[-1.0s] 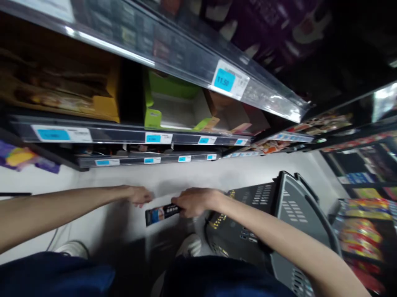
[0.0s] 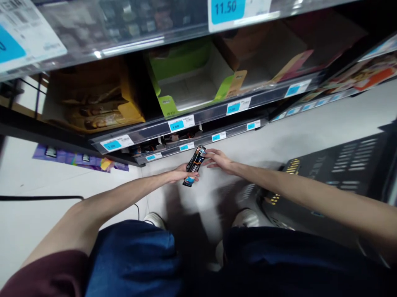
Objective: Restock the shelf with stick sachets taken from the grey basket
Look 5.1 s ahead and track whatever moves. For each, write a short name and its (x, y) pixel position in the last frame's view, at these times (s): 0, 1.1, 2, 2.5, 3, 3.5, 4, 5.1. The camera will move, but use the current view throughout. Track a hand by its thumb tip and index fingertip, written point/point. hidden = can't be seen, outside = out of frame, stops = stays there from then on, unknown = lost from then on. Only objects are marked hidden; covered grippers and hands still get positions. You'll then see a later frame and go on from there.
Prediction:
black stick sachet with pink end: hidden hidden (194, 163) (197, 165) (200, 170) (200, 170) (199, 172) (201, 175)
black stick sachet with blue end: (194, 167) (205, 170) (211, 166) (220, 160) (220, 163) (219, 163) (219, 161) (218, 164)
right hand: (202, 157)/(205, 151) (203, 160)/(207, 155) (204, 155)/(204, 156) (205, 153)/(209, 151) (204, 159)/(208, 155) (203, 163)/(204, 156) (202, 159)/(205, 154) (204, 166)/(202, 159)

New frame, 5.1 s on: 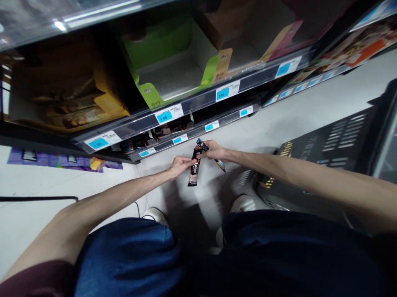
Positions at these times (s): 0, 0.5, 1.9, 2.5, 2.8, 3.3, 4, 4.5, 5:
black stick sachet with pink end: (195, 167) (199, 168) (196, 165) (200, 150) (198, 153) (195, 154) (193, 151) (197, 145) (184, 125)
black stick sachet with blue end: (211, 154) (211, 153) (212, 152) (217, 140) (216, 142) (215, 145) (215, 143) (217, 141) (217, 140)
left hand: (199, 160)/(198, 164) (199, 158)/(200, 161) (200, 163)/(197, 160) (200, 167)/(198, 162) (195, 156)/(198, 163) (200, 169)/(191, 165) (197, 166)/(196, 156) (198, 163)/(195, 150) (172, 137)/(176, 125)
right hand: (197, 157)/(195, 150) (196, 158)/(199, 151) (196, 154)/(200, 147) (203, 136)/(206, 132) (203, 143)/(203, 135) (204, 147)/(204, 141) (200, 145)/(202, 140) (201, 136)/(206, 136) (199, 131)/(205, 135)

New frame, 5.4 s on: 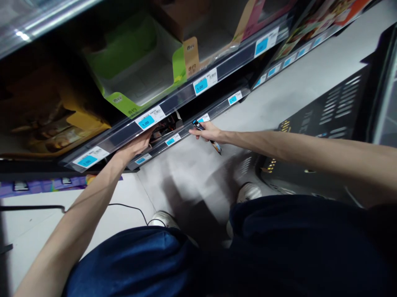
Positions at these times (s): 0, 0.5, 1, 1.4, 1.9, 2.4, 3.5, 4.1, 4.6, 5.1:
black stick sachet with blue end: (207, 136) (208, 138) (208, 140) (205, 143) (203, 144) (188, 146) (188, 149) (188, 152) stops
left hand: (150, 142)/(158, 129) (161, 135)/(164, 124) (165, 141)/(167, 128) (163, 147)/(166, 133) (162, 147)/(169, 134) (188, 152)/(188, 150) (189, 160)/(189, 154) (192, 160)/(186, 155) (193, 162)/(187, 156) (194, 162)/(188, 158)
right hand: (188, 132)/(194, 134) (188, 134)/(195, 135) (188, 138)/(195, 138) (188, 136)/(196, 137) (194, 136)/(195, 135) (186, 135)/(188, 133) (183, 144)/(189, 144) (187, 148)/(186, 144) (188, 150)/(187, 146) (194, 156)/(184, 147)

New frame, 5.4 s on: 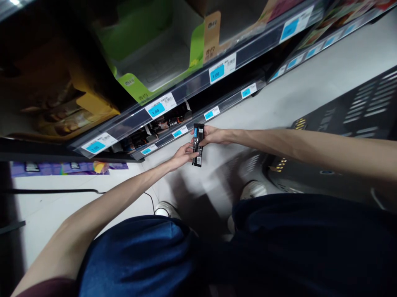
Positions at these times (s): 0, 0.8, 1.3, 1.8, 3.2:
black stick sachet with blue end: (198, 145) (196, 146) (197, 143) (186, 130) hidden
left hand: (202, 153)/(198, 148) (201, 155)/(198, 148) (199, 149)/(197, 153) (186, 141)/(185, 128) (143, 138)/(141, 134)
right hand: (199, 148)/(192, 136) (197, 148)/(194, 133) (192, 132)/(198, 134) (188, 131)/(190, 136) (189, 146)/(190, 147)

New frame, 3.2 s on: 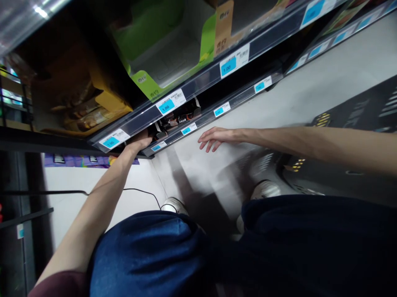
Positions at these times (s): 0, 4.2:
right hand: (198, 142)/(200, 143) (391, 134)/outside

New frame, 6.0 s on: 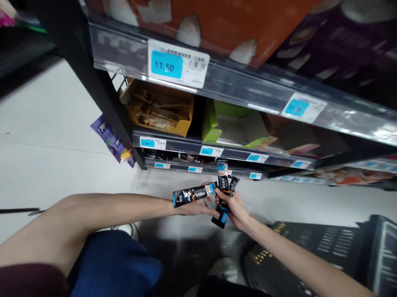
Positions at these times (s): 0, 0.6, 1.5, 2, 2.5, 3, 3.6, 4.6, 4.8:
black stick sachet with blue end: (194, 194) (200, 190) (204, 200) stops
bunch of black and blue stick sachets: (224, 194) (220, 200) stops
left hand: (222, 214)/(220, 197) (209, 196)/(202, 191) (205, 218)/(200, 211) (211, 205)/(204, 208) (211, 198)/(205, 207) (209, 196)/(203, 196) (207, 196)/(202, 195) stops
right hand: (216, 189)/(221, 194) (213, 189)/(216, 193) (208, 193)/(213, 195) (210, 192)/(212, 196) (211, 192)/(216, 195) (208, 198)/(214, 199) (210, 195)/(214, 197) stops

